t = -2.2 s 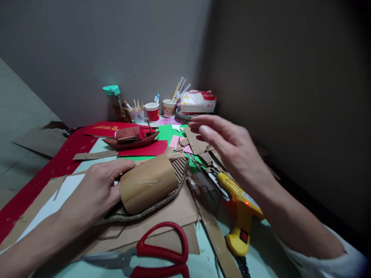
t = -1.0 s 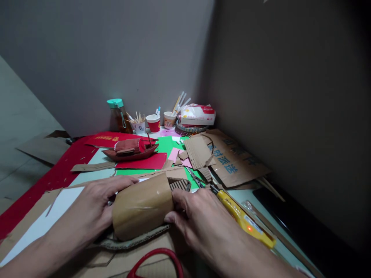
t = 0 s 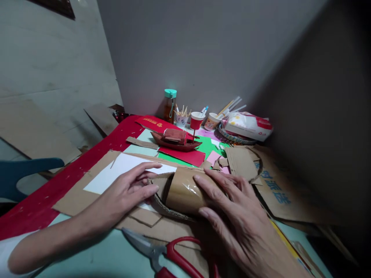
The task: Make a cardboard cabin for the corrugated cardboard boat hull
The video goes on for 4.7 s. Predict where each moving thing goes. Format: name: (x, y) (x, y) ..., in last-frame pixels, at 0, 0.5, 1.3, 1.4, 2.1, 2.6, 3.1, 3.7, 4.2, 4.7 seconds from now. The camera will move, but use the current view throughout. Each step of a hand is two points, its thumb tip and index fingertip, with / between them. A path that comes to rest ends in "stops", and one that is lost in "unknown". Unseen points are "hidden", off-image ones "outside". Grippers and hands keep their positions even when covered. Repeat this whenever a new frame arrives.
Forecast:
glossy brown cardboard cabin sheet: (187, 192) (186, 188) (185, 180) (187, 180) (185, 182) (190, 187) (191, 189) (190, 187) (183, 185) (182, 184)
corrugated cardboard boat hull: (177, 210) (177, 205) (189, 210) (190, 211) (192, 213) (194, 221) (190, 224) (191, 222) (182, 225) (170, 202)
left hand: (159, 181)/(163, 167) (163, 164)/(166, 154) (169, 179)/(172, 161) (170, 182)/(171, 162) (177, 196)/(164, 169) (175, 197)/(172, 175) (170, 174)/(169, 179) (170, 175)/(167, 180) (169, 175)/(171, 179) (167, 193)/(168, 169)
right hand: (205, 205)/(194, 179) (200, 211)/(193, 176) (215, 196)/(197, 169) (217, 195)/(200, 169) (210, 199)/(199, 188) (221, 200)/(207, 196) (213, 206)/(205, 208) (211, 201)/(210, 205) (198, 209)/(182, 194) (188, 213)/(181, 194)

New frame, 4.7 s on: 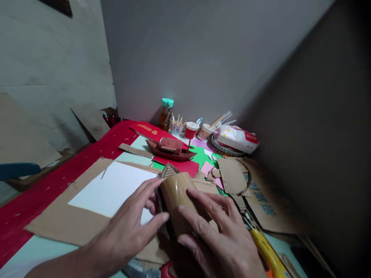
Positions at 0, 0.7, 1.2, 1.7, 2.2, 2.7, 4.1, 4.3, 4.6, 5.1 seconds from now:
glossy brown cardboard cabin sheet: (179, 198) (182, 197) (181, 200) (184, 201) (189, 198) (186, 272) outside hidden hidden hidden
corrugated cardboard boat hull: (167, 218) (164, 217) (170, 231) (185, 238) (188, 234) (177, 214) stops
red-handled scissors: (159, 271) (159, 271) (159, 271) (159, 271) (159, 271) (159, 271) hidden hidden outside hidden
left hand: (163, 207)/(164, 181) (164, 222)/(174, 178) (163, 226)/(175, 179) (169, 224)/(176, 178) (171, 212)/(182, 173) (176, 217)/(176, 183) (75, 263)/(120, 218) outside/(139, 268) unknown
right hand: (186, 231)/(180, 210) (189, 226)/(180, 204) (197, 225)/(186, 201) (210, 220)/(199, 200) (216, 212)/(200, 202) (266, 249)/(239, 222) unknown

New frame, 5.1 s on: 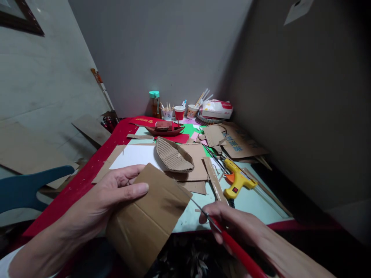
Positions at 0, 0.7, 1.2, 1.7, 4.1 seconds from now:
glossy brown cardboard cabin sheet: (150, 218) (155, 234) (164, 245) (169, 253) (135, 200)
red-handled scissors: (217, 225) (219, 240) (214, 241) (215, 248) (208, 160)
left hand: (154, 184)/(165, 168) (159, 199)/(171, 183) (170, 209)/(181, 202) (177, 219)/(188, 213) (72, 197)/(68, 207)
right hand: (223, 276)/(202, 214) (216, 265)/(208, 229) (216, 263)/(211, 258) (214, 275)/(204, 248) (184, 176)/(191, 160)

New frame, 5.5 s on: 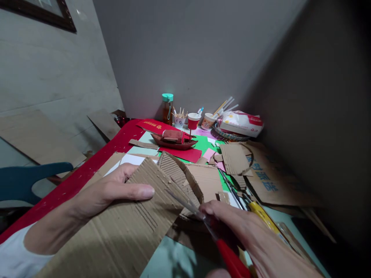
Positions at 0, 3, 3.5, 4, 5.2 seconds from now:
glossy brown cardboard cabin sheet: (125, 230) (170, 247) (40, 238) (123, 241) (178, 172)
red-handled scissors: (208, 222) hidden hidden (173, 245) (173, 245)
left hand: (156, 190)/(169, 182) (197, 273)/(218, 250) (97, 168)/(115, 166) (146, 172)/(157, 157) (165, 170)/(165, 163)

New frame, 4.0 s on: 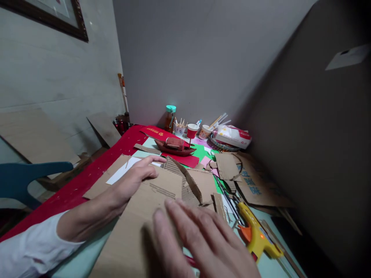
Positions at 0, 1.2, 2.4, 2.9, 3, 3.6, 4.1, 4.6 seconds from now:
glossy brown cardboard cabin sheet: (142, 224) (182, 174) (189, 179) (189, 179) (190, 177) (187, 176) (188, 177) (187, 180)
corrugated cardboard boat hull: (185, 179) (185, 179) (187, 199) (189, 197) (189, 196) stops
left hand: (160, 171)/(167, 160) (171, 172)/(170, 166) (173, 183)/(177, 171) (180, 198)/(179, 174) (179, 197)/(178, 175) (172, 192)/(177, 188) (175, 194)/(176, 194) (168, 178)/(168, 168)

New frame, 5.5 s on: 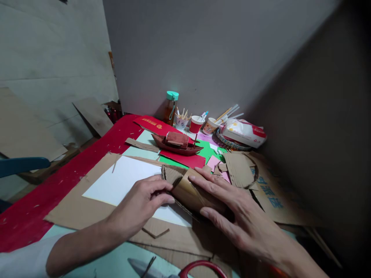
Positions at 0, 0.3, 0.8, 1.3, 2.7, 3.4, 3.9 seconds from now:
glossy brown cardboard cabin sheet: (196, 195) (197, 194) (198, 195) (193, 191) hidden (185, 194) (186, 192)
corrugated cardboard boat hull: (181, 202) (183, 201) (181, 204) (180, 204) (194, 213) (193, 216) (186, 217)
left hand: (172, 195)/(175, 199) (171, 195)/(175, 192) (179, 174)/(186, 168) (179, 173)/(190, 175) unknown
right hand: (204, 208)/(190, 177) (202, 208)/(190, 176) (212, 210)/(200, 173) (207, 203)/(189, 169) (235, 186)/(222, 185) (226, 193)/(216, 192) (228, 203)/(227, 175)

